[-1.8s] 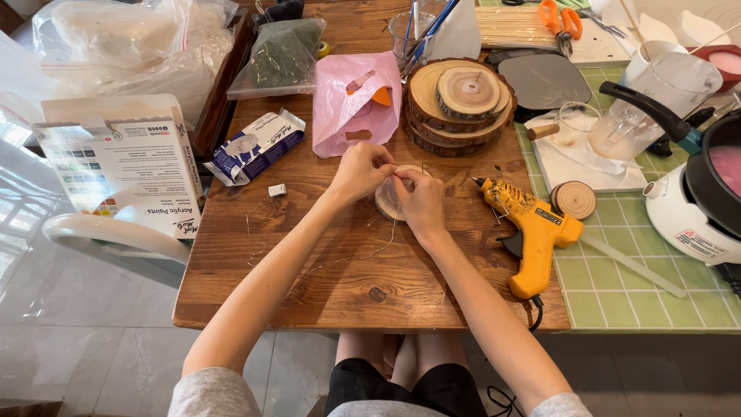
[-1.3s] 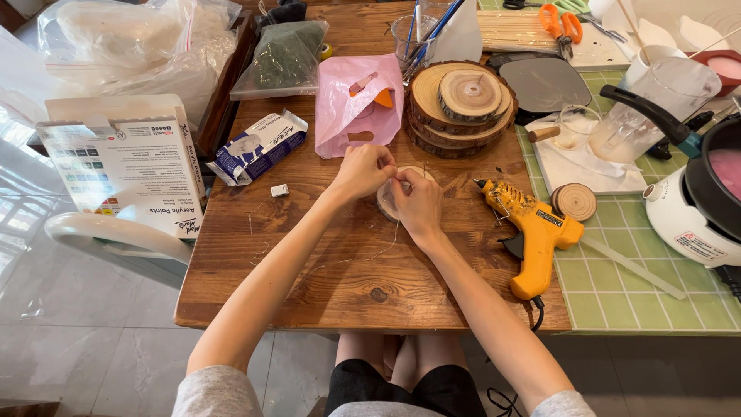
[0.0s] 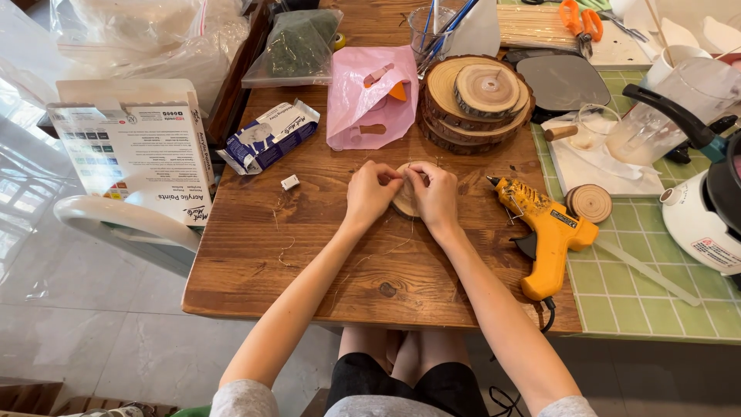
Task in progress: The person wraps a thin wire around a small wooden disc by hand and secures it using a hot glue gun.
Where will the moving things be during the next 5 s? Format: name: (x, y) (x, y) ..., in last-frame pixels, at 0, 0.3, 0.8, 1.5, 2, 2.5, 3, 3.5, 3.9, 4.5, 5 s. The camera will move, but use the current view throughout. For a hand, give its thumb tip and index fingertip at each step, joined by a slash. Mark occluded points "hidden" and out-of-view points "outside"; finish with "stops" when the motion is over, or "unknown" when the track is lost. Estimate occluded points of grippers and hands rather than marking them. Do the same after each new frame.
thin metal wire: (408, 192) (408, 192) (416, 213) (419, 213) (418, 214) (418, 214) (415, 200) (408, 183) stops
left hand: (400, 181)/(396, 177) (401, 178)/(397, 174) (399, 177)/(396, 177) (402, 179)/(396, 178) (403, 178)/(395, 177) (401, 179)/(392, 179) (404, 178)/(397, 174) (403, 182)/(405, 176) (414, 196)/(397, 191) (400, 179)/(402, 174) (398, 174)/(395, 170)

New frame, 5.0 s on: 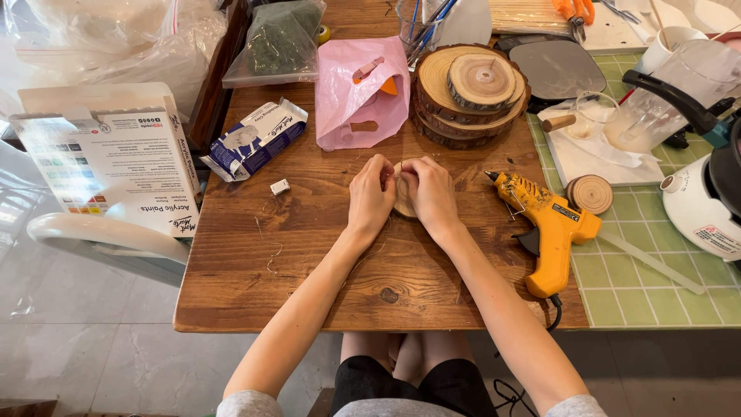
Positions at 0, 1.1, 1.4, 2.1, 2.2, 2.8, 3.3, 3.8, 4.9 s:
left hand: (390, 175)/(387, 171) (393, 189)/(398, 181) (394, 190)/(399, 179) (390, 184)/(391, 174) (390, 184)/(387, 173) (394, 190)/(392, 179) (391, 189)/(396, 177) (392, 190)/(393, 181) (397, 192)/(395, 180)
right hand: (405, 173)/(403, 168) (404, 165)/(406, 167) (404, 164)/(407, 169) (404, 175)/(406, 171) (404, 175)/(406, 172) (403, 175)/(403, 174) (403, 176)/(401, 172) (405, 176)/(400, 171) (540, 258)/(569, 248)

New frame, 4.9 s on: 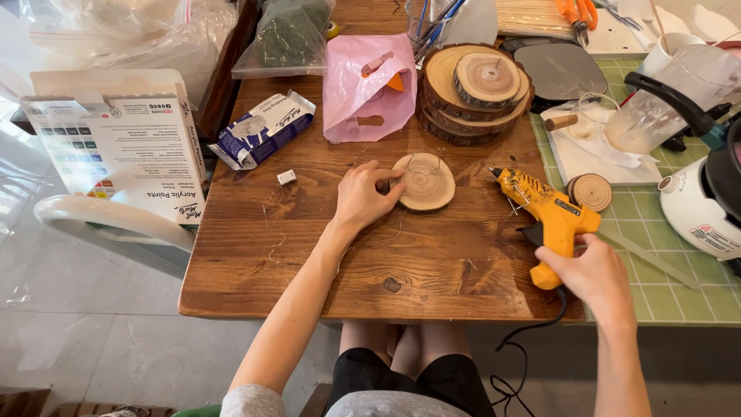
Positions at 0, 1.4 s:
yellow hot glue gun: (557, 215) (479, 189)
right hand: (540, 253)/(568, 245) (483, 235)/(482, 194)

